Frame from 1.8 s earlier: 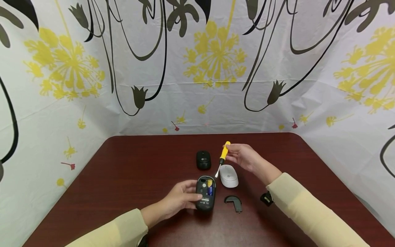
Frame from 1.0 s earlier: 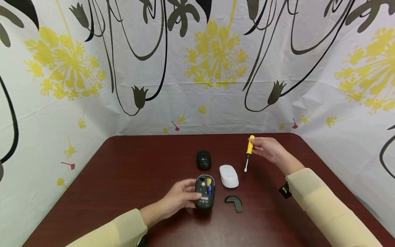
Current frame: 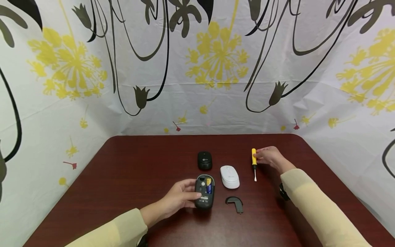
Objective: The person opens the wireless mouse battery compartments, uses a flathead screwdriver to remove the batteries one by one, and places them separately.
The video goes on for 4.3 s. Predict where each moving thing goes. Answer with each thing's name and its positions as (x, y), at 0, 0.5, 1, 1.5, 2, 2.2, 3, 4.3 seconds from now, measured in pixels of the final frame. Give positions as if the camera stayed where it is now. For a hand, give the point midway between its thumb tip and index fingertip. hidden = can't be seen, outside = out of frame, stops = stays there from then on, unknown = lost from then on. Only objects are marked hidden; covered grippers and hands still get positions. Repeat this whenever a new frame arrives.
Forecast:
right hand: (258, 154) (255, 157) (255, 158) (256, 156) (251, 151) (245, 152) (222, 174) (215, 188)

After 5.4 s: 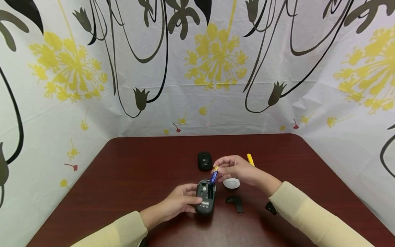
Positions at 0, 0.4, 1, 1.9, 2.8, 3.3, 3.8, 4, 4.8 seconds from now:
dark gray wireless mouse: (206, 197) (205, 195) (203, 194) (185, 179) (162, 167) (142, 163) (131, 161) (128, 162) (126, 163)
blue and yellow battery: (214, 176) (227, 172) (243, 181) (248, 195) (249, 198) stops
left hand: (206, 194) (205, 194) (203, 192) (185, 180) (160, 167) (140, 161) (127, 159) (123, 159) (122, 161)
right hand: (219, 169) (227, 165) (243, 175) (250, 191) (251, 196) stops

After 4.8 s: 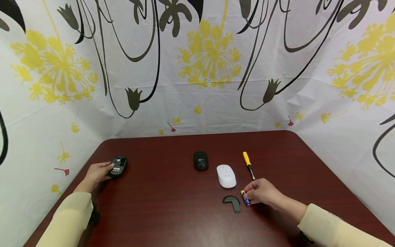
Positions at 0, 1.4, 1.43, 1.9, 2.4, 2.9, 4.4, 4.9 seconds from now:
left hand: (115, 163) (114, 165) (114, 165) (110, 161) (136, 155) (184, 167) (224, 181) (226, 180)
right hand: (248, 195) (248, 195) (248, 195) (250, 191) (248, 173) (242, 171) (238, 179) (236, 180)

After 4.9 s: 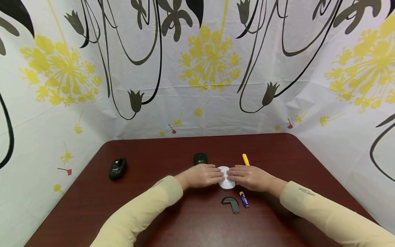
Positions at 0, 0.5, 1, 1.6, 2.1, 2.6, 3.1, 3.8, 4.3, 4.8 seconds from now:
white wireless mouse: (226, 178) (226, 177) (225, 177) (224, 175) (223, 176) (218, 176) (212, 181) (210, 185) (209, 189) (208, 190)
left hand: (225, 181) (226, 180) (226, 180) (223, 175) (220, 176) (215, 174) (210, 175) (207, 176) (206, 179) (206, 183)
right hand: (235, 181) (235, 180) (235, 180) (234, 175) (232, 174) (228, 174) (222, 174) (219, 176) (218, 179) (218, 180)

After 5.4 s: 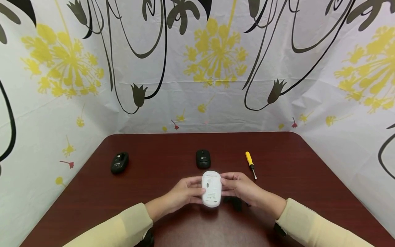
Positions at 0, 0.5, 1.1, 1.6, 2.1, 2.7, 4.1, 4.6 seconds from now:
white battery cover: (215, 179) (214, 181) (214, 182) (214, 182) (214, 181) (214, 178) (226, 162) (228, 165)
right hand: (222, 179) (220, 180) (215, 181) (214, 184) (215, 182) (215, 178) (231, 161) (234, 162)

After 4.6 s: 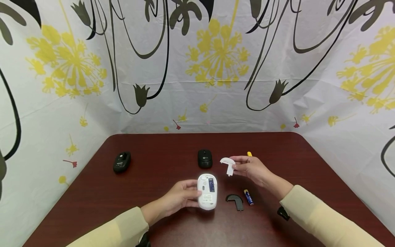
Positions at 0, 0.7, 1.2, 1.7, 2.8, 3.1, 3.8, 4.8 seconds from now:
white battery cover: (230, 165) (227, 169) (227, 174) (227, 177) stops
right hand: (236, 162) (233, 168) (233, 172) (232, 175) (233, 178) (233, 178) (242, 160) (256, 150)

